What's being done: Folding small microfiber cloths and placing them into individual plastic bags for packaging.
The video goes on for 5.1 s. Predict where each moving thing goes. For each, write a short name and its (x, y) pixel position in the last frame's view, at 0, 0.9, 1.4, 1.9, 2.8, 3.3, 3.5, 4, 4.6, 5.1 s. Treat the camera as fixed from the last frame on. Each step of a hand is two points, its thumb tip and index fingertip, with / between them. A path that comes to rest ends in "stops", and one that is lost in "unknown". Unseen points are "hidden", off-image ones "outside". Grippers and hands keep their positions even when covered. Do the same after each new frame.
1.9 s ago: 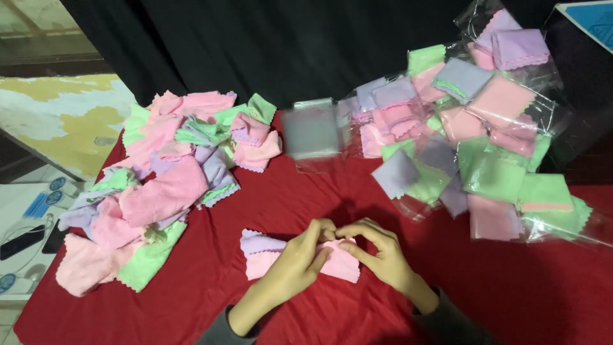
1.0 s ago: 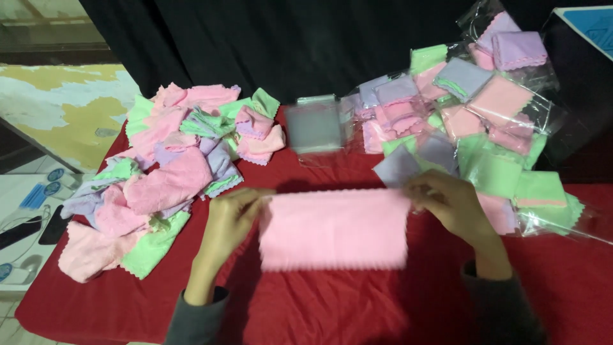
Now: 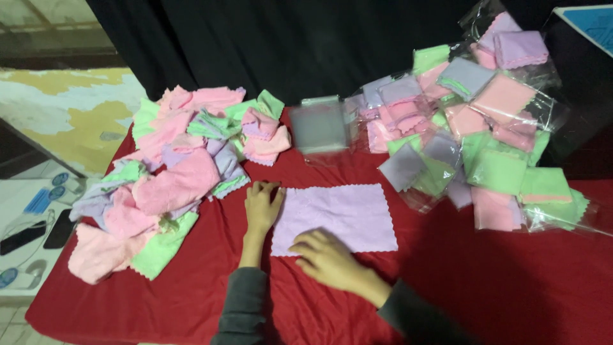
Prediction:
pink and lilac microfiber cloth: (334, 219) (345, 219) (348, 220) (350, 221) (350, 219) (348, 218) (347, 219) (341, 218) (328, 220) (326, 219)
left hand: (283, 189)/(279, 183) (301, 183)/(303, 174) (331, 184)/(329, 178) (332, 185)/(330, 179) (327, 238)/(316, 193) (344, 254)/(338, 212) (396, 289)/(393, 252) (386, 256)/(378, 233) (320, 247)/(321, 234) (320, 253)/(319, 241)
right hand: (296, 260)/(290, 251) (308, 255)/(306, 253) (336, 250)/(334, 256) (343, 246)/(342, 255) (345, 244)/(342, 253) (389, 205)/(382, 199) (389, 199)/(381, 190) (369, 188)/(372, 184) (326, 185)/(320, 182) (330, 190)/(323, 176)

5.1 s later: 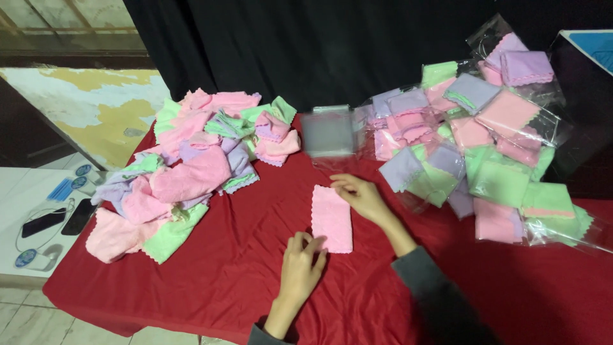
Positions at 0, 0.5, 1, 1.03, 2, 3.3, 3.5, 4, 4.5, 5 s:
pink and lilac microfiber cloth: (332, 219) (335, 218) (336, 205) (336, 205) (334, 198) stops
clear plastic bag: hidden hidden hidden hidden hidden hidden (332, 139) (333, 139) (331, 142) (324, 171)
left hand: (324, 250)/(324, 238) (308, 244)/(325, 223) (322, 229)/(325, 213) (323, 225)/(325, 212) (326, 198)/(324, 183) (253, 188)/(257, 180) (259, 185)/(261, 179) (268, 186)/(271, 181) (300, 183)/(281, 161) (322, 192)/(324, 187)
right hand: (337, 190)/(331, 177) (360, 246)/(349, 226) (354, 218)/(349, 215) (354, 215)/(350, 214) (336, 212)/(336, 190) (340, 156)/(335, 141) (338, 161)/(341, 162) (339, 162)/(344, 155) (346, 161)/(345, 155) (356, 177)/(360, 154)

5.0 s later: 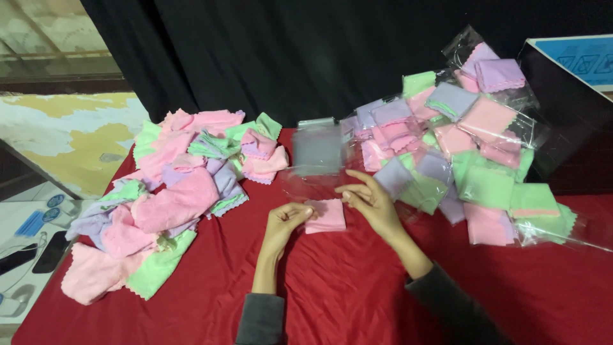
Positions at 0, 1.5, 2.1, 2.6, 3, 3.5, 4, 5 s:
pink and lilac microfiber cloth: (326, 216) (326, 216) (326, 216) (326, 216) (325, 220) (356, 218) (362, 218) (347, 228)
clear plastic bag: (312, 190) (306, 200) (307, 206) (286, 203) (281, 205) (294, 201) (308, 207) (310, 201)
left hand: (312, 212)/(314, 206) (305, 203)/(307, 192) (297, 201)/(301, 187) (268, 198)/(265, 185) (266, 200)/(252, 182) (281, 197)/(269, 180) (310, 207)/(301, 186) (328, 216)/(310, 190)
right hand: (346, 195)/(348, 170) (324, 229)/(317, 211) (323, 237)/(309, 216) (339, 212)/(354, 186) (331, 226)/(339, 209) (351, 223)/(354, 216) (356, 221)/(365, 210) (351, 226)/(362, 207)

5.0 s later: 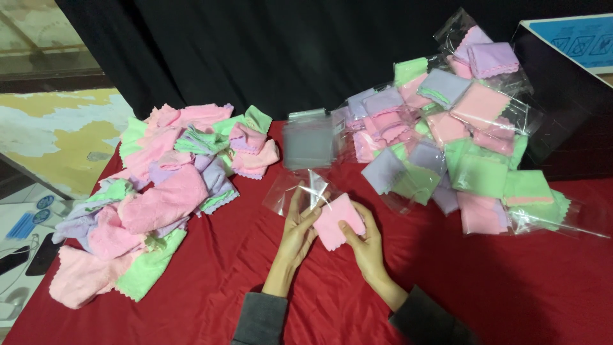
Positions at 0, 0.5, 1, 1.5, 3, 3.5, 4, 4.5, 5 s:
pink and lilac microfiber cloth: (338, 221) (332, 226) (337, 225) (341, 224) (316, 215) (310, 220) (321, 214) (319, 214) (327, 213)
clear plastic bag: (300, 196) (298, 193) (308, 196) (315, 198) (306, 199) (301, 207) (318, 207) (318, 210) (328, 222)
left hand: (318, 210)/(301, 184) (316, 209)/(300, 183) (332, 218)/(314, 188) (336, 221)/(326, 190) (295, 202)/(333, 199) (272, 199)/(307, 184) (295, 200)/(322, 187) (286, 198)/(306, 180) (304, 214)/(317, 185)
right hand: (342, 220)/(353, 199) (338, 223)/(337, 219) (349, 216)/(360, 201) (360, 211)/(368, 202) (314, 254)/(314, 217) (310, 262)/(308, 224) (306, 264)/(317, 217) (307, 260)/(312, 218) (311, 254)/(320, 212)

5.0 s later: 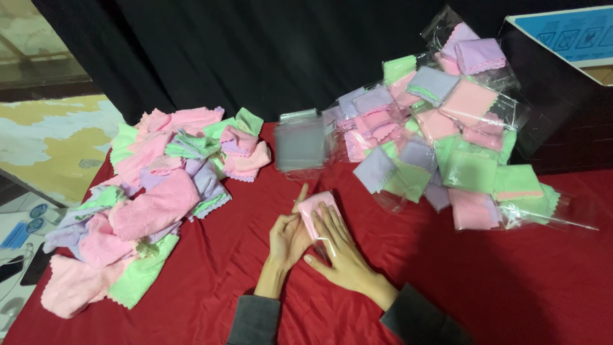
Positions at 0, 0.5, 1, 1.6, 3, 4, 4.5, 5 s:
pink and lilac microfiber cloth: (319, 215) (302, 216) (292, 203) (355, 160) hidden hidden hidden hidden
clear plastic bag: (321, 223) (318, 218) (304, 194) (360, 156) hidden hidden hidden hidden
pink and lilac microfiber cloth: (195, 118) (195, 118) (195, 118) (195, 118) (195, 118) (194, 118) (194, 118) (192, 78)
left hand: (297, 216)/(309, 187) (294, 214)/(292, 201) (283, 205)/(278, 192) (299, 212)/(292, 193) (204, 179)/(197, 168) (225, 110)/(217, 109) (220, 113)/(216, 111) (181, 46)/(175, 44)
right hand: (305, 256)/(312, 214) (342, 218)/(325, 208) (368, 196)/(361, 189) (374, 186)/(365, 187) (331, 232)/(322, 214) (346, 252)/(339, 232) (344, 250)/(338, 231) (342, 230)/(334, 213)

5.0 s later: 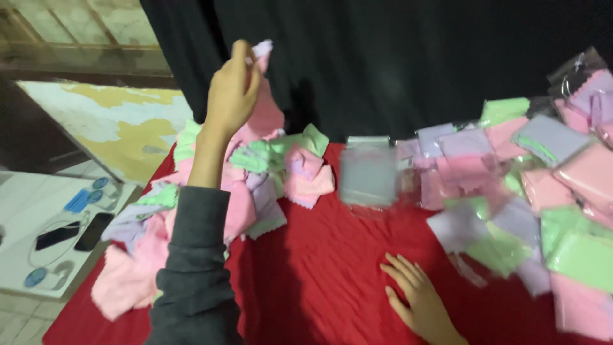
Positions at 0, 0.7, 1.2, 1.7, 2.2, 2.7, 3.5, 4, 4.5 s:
pink and lilac microfiber cloth: (261, 103) (408, 311) (410, 293) (399, 311) (373, 279) (368, 282) (365, 278) (371, 279) (379, 284)
left hand: (256, 66)/(250, 63) (417, 292)/(426, 269) (323, 277)/(323, 265) (311, 261)/(315, 261) (296, 292)/(303, 292) (308, 272)/(316, 254) (302, 243)/(303, 227) (308, 238)/(311, 234) (320, 230)/(312, 204)
right hand: (388, 290)/(381, 267) (425, 276)/(420, 269) (477, 276)/(481, 266) (480, 288)/(480, 270) (450, 307)/(444, 298) (428, 299)/(416, 280) (356, 313)/(352, 286) (301, 332)/(301, 304) (336, 329)/(335, 301)

